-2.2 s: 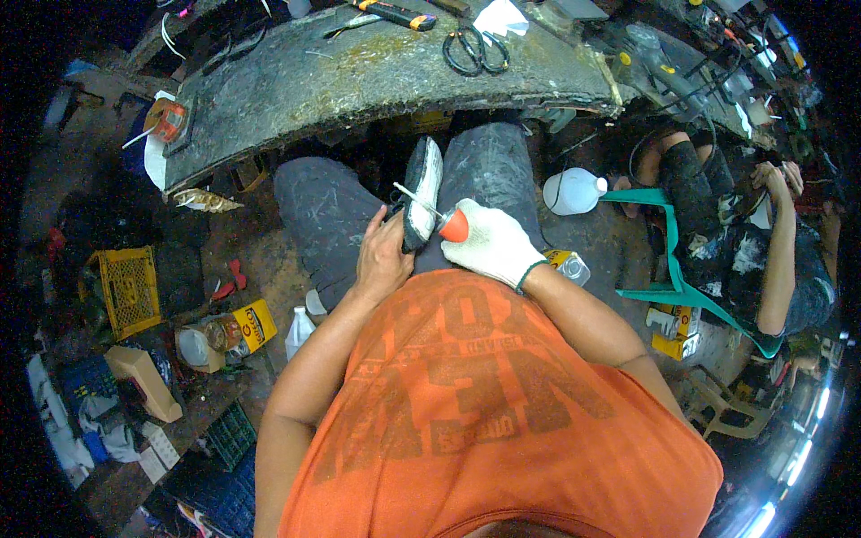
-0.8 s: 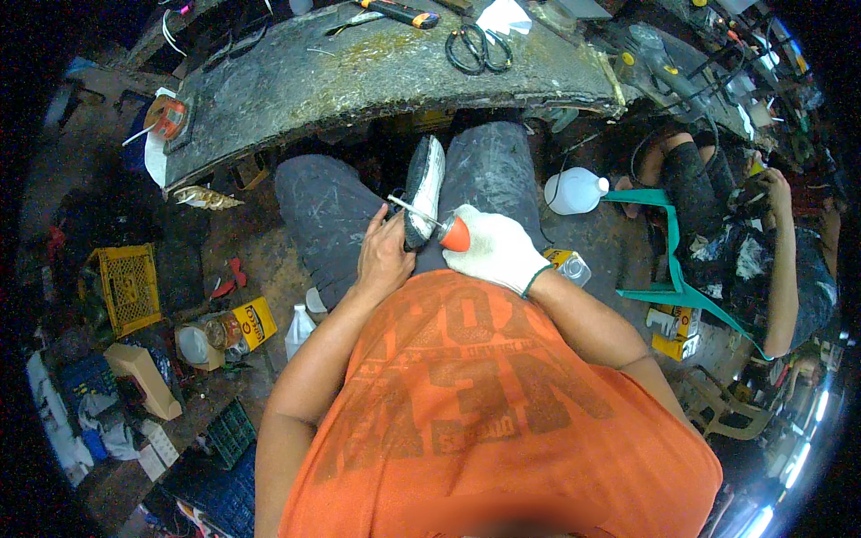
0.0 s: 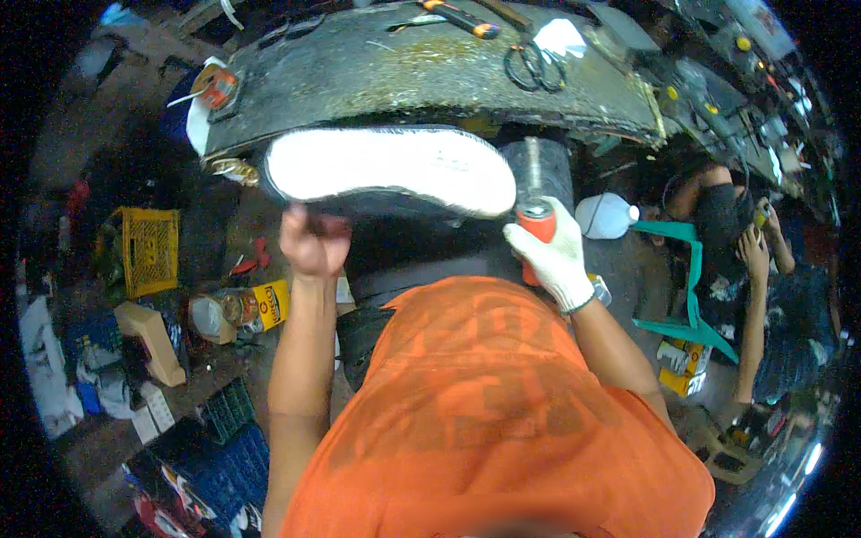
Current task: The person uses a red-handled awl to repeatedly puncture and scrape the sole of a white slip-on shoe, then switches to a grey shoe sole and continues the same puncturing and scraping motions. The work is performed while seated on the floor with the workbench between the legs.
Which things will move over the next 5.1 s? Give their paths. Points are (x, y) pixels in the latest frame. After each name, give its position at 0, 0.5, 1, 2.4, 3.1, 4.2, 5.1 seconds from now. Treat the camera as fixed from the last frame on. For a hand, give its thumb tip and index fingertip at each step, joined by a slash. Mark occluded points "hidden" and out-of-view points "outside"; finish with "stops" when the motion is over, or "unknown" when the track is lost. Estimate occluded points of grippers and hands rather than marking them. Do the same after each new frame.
black shoe with white underside: (387, 172) (443, 208) (461, 240) (466, 255) (442, 223) (448, 221) (319, 242)
red-orange can-shaped tool with thin metal tip: (535, 229) (551, 217) (532, 218) (524, 235) (526, 234) (485, 248) (623, 207)
left hand: (291, 205)/(305, 156) (457, 123)/(483, 135) (492, 178)/(508, 189) (504, 176)/(490, 199) (426, 167)/(465, 185) (444, 168)/(461, 184) (286, 205)/(325, 201)
right hand: (505, 231)/(520, 213) (521, 233)/(540, 205) (520, 240)/(535, 219) (517, 257)/(530, 234) (506, 253)/(520, 222) (487, 261)/(495, 244) (618, 184)/(613, 186)

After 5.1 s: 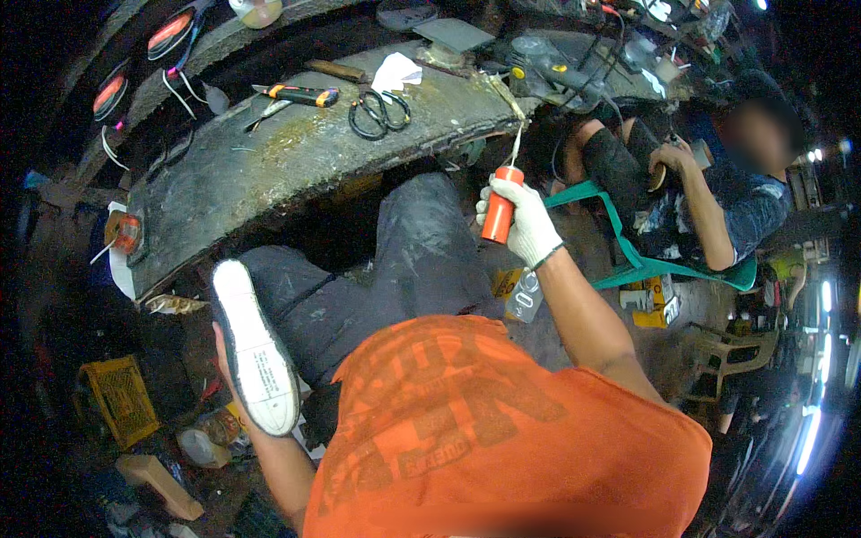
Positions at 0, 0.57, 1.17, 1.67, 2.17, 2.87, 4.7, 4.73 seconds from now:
black shoe with white underside: (256, 347) (208, 361) (240, 297) (304, 272) outside hidden hidden hidden
red-orange can-shaped tool with thin metal tip: (502, 204) (475, 156) (468, 121) (441, 69) (441, 69) (441, 69) (441, 69) (443, 76)
left hand: (216, 325)/(246, 309) (190, 348)/(192, 297) (184, 285)/(221, 251) (261, 228)/(304, 209) (242, 281)/(240, 276) (286, 338)/(259, 326) (138, 250)/(198, 155) (143, 248)/(209, 151)
right hand: (495, 183)/(492, 187) (489, 141)/(485, 126) (458, 107)/(473, 96) (410, 131)/(421, 76) outside unknown

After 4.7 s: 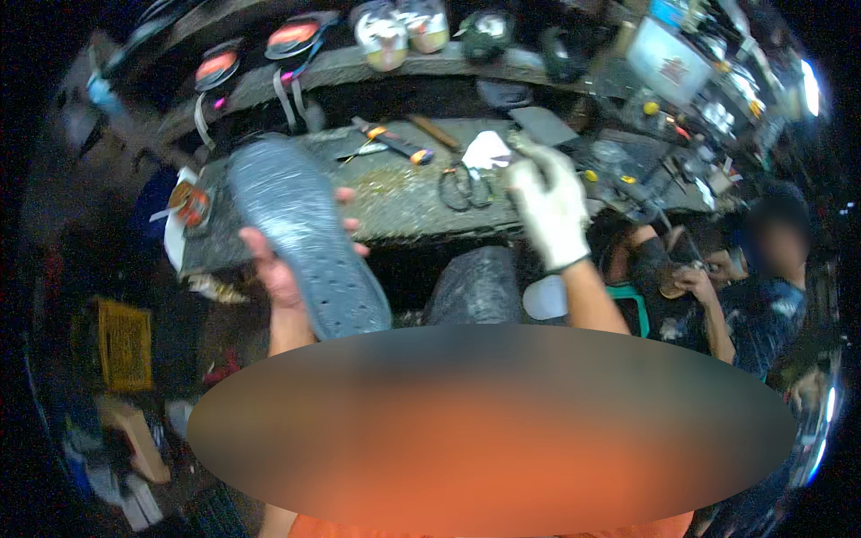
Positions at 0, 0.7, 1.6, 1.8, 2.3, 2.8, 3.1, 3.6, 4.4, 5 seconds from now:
red-orange can-shaped tool with thin metal tip: (541, 180) (545, 291) (505, 302) (505, 304) (500, 318) (493, 330) (486, 339) (492, 331) (496, 331) (391, 267)
grey rubber shoe sole: (307, 239) (388, 292) (422, 334) (422, 335) (419, 332) (416, 334) (413, 333) (413, 331) (394, 326) (321, 276)
left hand: (225, 237)/(314, 173) (337, 247)/(419, 243) (424, 267)/(461, 288) (423, 268)/(461, 287) (414, 266)/(455, 282) (407, 267)/(448, 280) (401, 267)/(442, 275) (401, 268)/(439, 273) (351, 305)/(411, 312) (294, 256)/(334, 261)
right hand: (510, 175)/(534, 151) (559, 293)/(534, 265) (494, 308)/(514, 291) (494, 311)/(513, 297) (492, 325)/(508, 312) (486, 337)/(501, 322) (480, 345)/(493, 327) (484, 337)/(500, 320) (480, 347)/(491, 319) (384, 277)/(402, 256)

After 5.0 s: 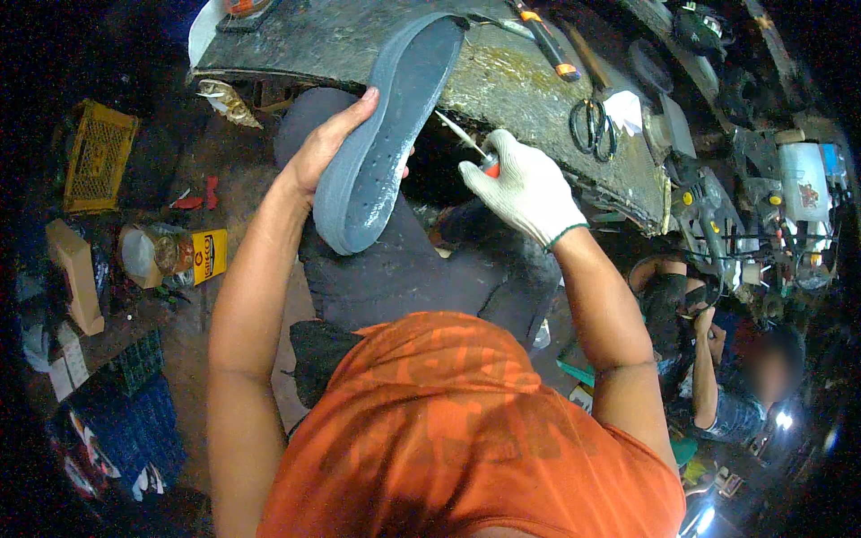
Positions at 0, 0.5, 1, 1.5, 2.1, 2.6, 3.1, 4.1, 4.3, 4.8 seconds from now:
red-orange can-shaped tool with thin metal tip: (491, 167) (472, 191) (471, 200) (469, 205) (464, 220) (461, 228) (477, 170) (425, 186) (417, 205) (415, 213)
grey rubber shoe sole: (387, 132) (386, 135) (384, 133) (387, 134) (390, 135) (395, 134) (378, 54) (362, 73) (346, 78) (295, 85)
left hand: (367, 93)/(411, 122) (366, 91)/(410, 122) (364, 90)/(412, 119) (369, 90)/(414, 119) (377, 93)/(418, 124) (381, 94)/(418, 125) (347, 26)/(382, 46) (352, 50)/(361, 57) (326, 64)/(345, 70) (271, 127)/(295, 98)
right hand: (466, 170)/(492, 158) (450, 190)/(475, 180) (449, 202)/(472, 189) (454, 204)/(472, 189) (453, 222)/(469, 205) (452, 234)/(467, 216) (455, 177)/(485, 163) (412, 196)/(434, 181) (403, 213)/(426, 200) (398, 220)/(417, 206)

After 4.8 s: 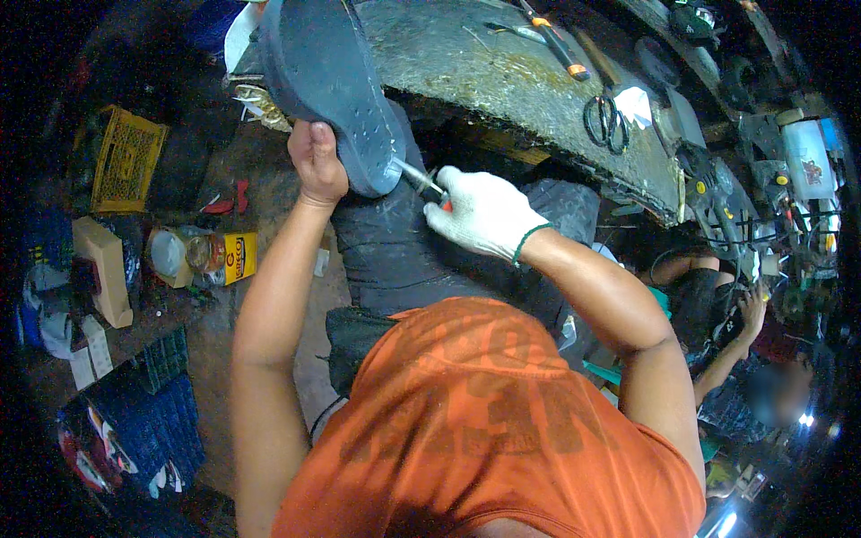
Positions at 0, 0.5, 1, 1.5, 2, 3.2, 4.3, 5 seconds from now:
red-orange can-shaped tool with thin metal tip: (447, 204) (450, 208) (442, 241) (447, 246) (452, 242) (428, 180) stops
grey rubber shoe sole: (334, 87) (312, 103) (308, 139) (301, 178) (349, 291) (327, 201) (333, 201) (334, 200)
left hand: (314, 124)/(333, 100) (321, 156)/(326, 115) (320, 190)/(347, 116) (352, 214)/(352, 128) (300, 207)/(347, 194) (306, 134)/(354, 140) (302, 140)/(356, 139) (303, 141)/(355, 138)
right hand: (431, 210)/(448, 199) (434, 214)/(449, 204) (416, 250)/(432, 241) (415, 261)/(438, 254) (415, 196)/(421, 198) (419, 189)/(435, 171) stops

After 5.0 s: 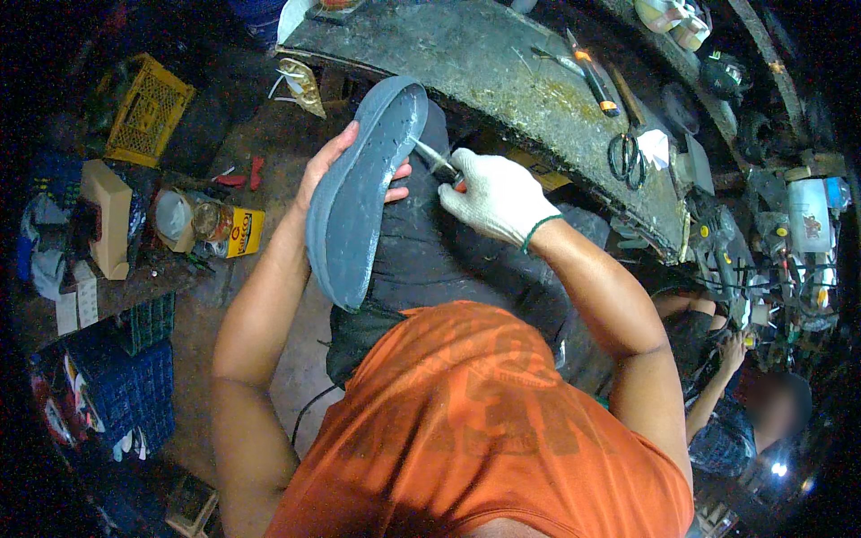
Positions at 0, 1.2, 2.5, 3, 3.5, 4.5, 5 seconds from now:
red-orange can-shaped tool with thin metal tip: (459, 183) (462, 173) (455, 195) (458, 222) (520, 201) (469, 170) (467, 179)
grey rubber shoe sole: (363, 188) (374, 167) (368, 164) (365, 157) (375, 108) (388, 114) (391, 114)
left hand: (344, 125)/(393, 132) (351, 102)/(403, 114) (351, 97)/(410, 114) (349, 86)/(411, 107) (301, 102)/(388, 95) (329, 109)/(396, 101) (333, 111)/(395, 100)
right hand: (447, 192)/(461, 179) (446, 185)/(461, 176) (443, 201)/(452, 183) (441, 229)/(451, 205) (477, 187)/(494, 167) (461, 173)/(470, 155) (463, 182)/(467, 162)

